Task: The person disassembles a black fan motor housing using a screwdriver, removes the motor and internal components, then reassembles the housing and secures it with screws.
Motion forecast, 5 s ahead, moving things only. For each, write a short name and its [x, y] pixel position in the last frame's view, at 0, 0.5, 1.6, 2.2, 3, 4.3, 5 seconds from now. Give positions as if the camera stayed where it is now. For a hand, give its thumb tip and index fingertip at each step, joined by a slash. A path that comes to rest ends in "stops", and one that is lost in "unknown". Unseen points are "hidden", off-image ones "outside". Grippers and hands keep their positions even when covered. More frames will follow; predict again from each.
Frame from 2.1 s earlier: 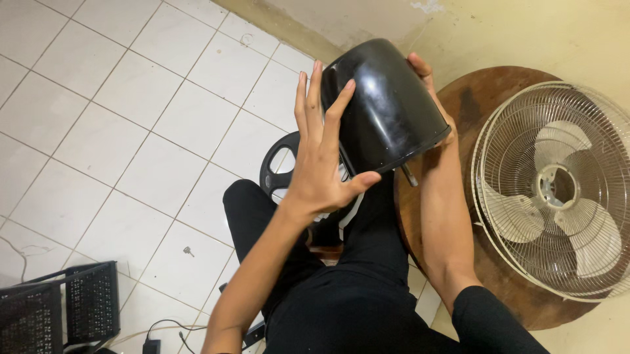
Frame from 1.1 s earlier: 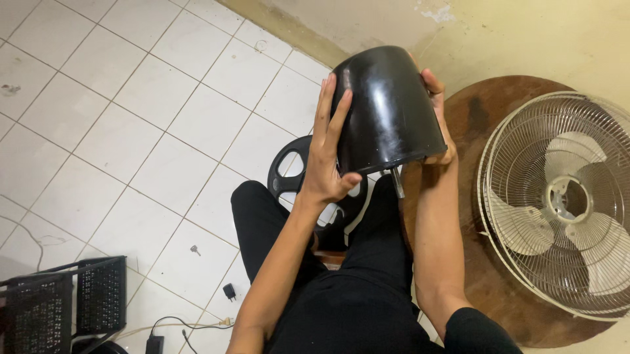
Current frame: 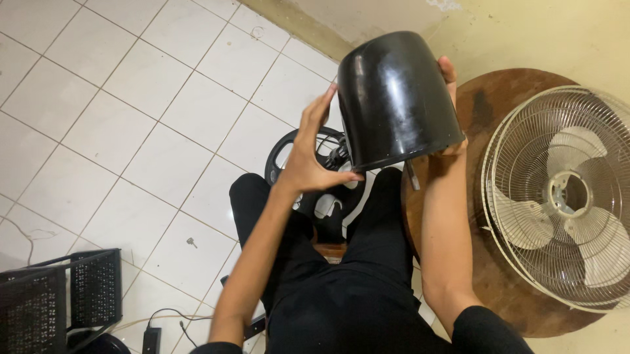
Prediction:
black fan motor housing: [398, 101] [390, 105] [370, 96] [359, 98] [360, 93] [372, 94] [369, 91]
left hand: [361, 182]/[331, 92] [384, 186]/[320, 85] [368, 163]/[302, 85] [379, 156]/[300, 92] [391, 165]/[314, 83] [372, 171]/[333, 74] [347, 174]/[325, 62]
right hand: [440, 125]/[430, 59] [421, 68]/[381, 42] [413, 148]/[386, 119] [399, 163]/[374, 128] [378, 158]/[392, 123] [377, 147]/[381, 114] [369, 163]/[367, 141]

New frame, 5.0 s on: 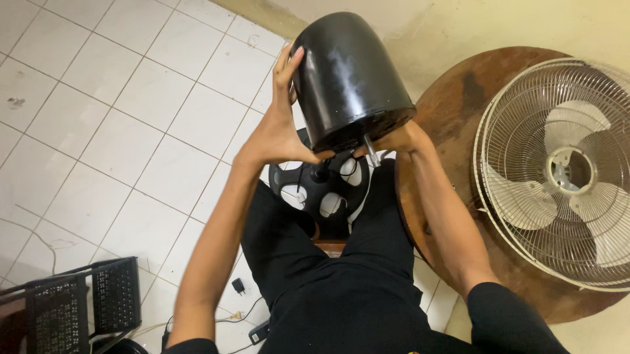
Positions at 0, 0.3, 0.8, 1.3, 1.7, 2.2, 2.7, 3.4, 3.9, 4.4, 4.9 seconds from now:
black fan motor housing: [350, 82] [351, 85] [346, 97] [351, 88] [348, 85] [347, 80] [347, 75] [355, 70] [355, 71] [351, 71] [353, 83]
left hand: [332, 163]/[297, 54] [318, 158]/[301, 43] [322, 172]/[289, 55] [324, 166]/[300, 48] [316, 158]/[304, 38] [330, 153]/[288, 46] [337, 150]/[291, 49] [362, 132]/[337, 49] [345, 123]/[344, 57] [340, 113]/[334, 65] [356, 124]/[351, 68]
right hand: [361, 155]/[358, 133] [366, 163]/[356, 130] [366, 161]/[364, 102] [376, 164]/[386, 59] [372, 154]/[398, 45] [374, 146]/[390, 57] [372, 136]/[371, 104] [405, 125]/[422, 67] [394, 119]/[406, 81] [391, 124]/[404, 90] [386, 126]/[387, 78]

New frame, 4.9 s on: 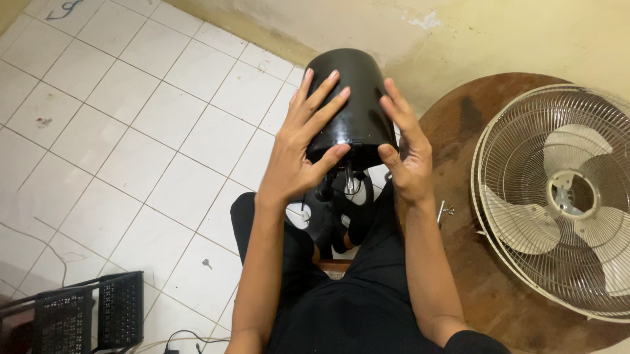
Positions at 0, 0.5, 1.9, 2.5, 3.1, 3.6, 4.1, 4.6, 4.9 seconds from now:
black fan motor housing: [349, 108] [346, 102] [376, 101] [366, 104] [357, 105] [352, 99] stops
small metal screw: hidden hidden hidden hidden hidden hidden [372, 215] [329, 206] [329, 207]
left hand: [350, 149]/[346, 96] [356, 153]/[345, 105] [317, 171]/[302, 151] [328, 184]/[307, 160] [330, 188]/[311, 164] [329, 192]/[314, 167] [357, 220]/[361, 205] [328, 211]/[326, 204] [327, 212]/[326, 203]
right hand: [380, 151]/[382, 105] [386, 149]/[374, 112] [450, 214]/[456, 205] [451, 211]/[453, 211] [447, 211]/[450, 208] [449, 218]/[454, 214] [375, 218]/[372, 203] [336, 207]/[336, 202] [335, 205]/[334, 204]

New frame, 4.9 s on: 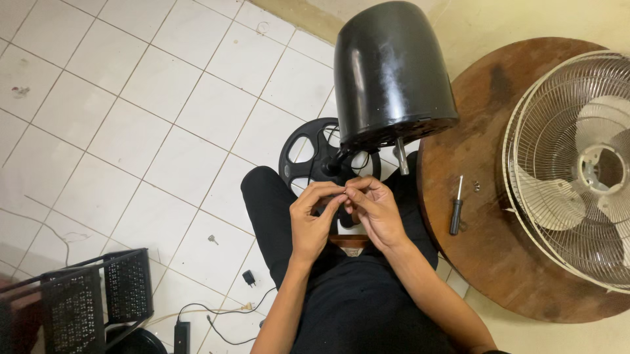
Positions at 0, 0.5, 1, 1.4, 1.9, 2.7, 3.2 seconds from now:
small metal screw: [345, 192] [346, 188] [348, 151] [345, 148] [347, 146] hidden hidden
left hand: [345, 198]/[344, 189] [341, 190]/[342, 186] [340, 152]/[338, 133] [338, 150]/[339, 138] [337, 150]/[340, 139] [345, 81]/[339, 17] [358, 153]/[324, 34]
right hand: [351, 190]/[350, 188] [351, 192]/[349, 186] [348, 159]/[355, 153] [346, 155]/[352, 149] stops

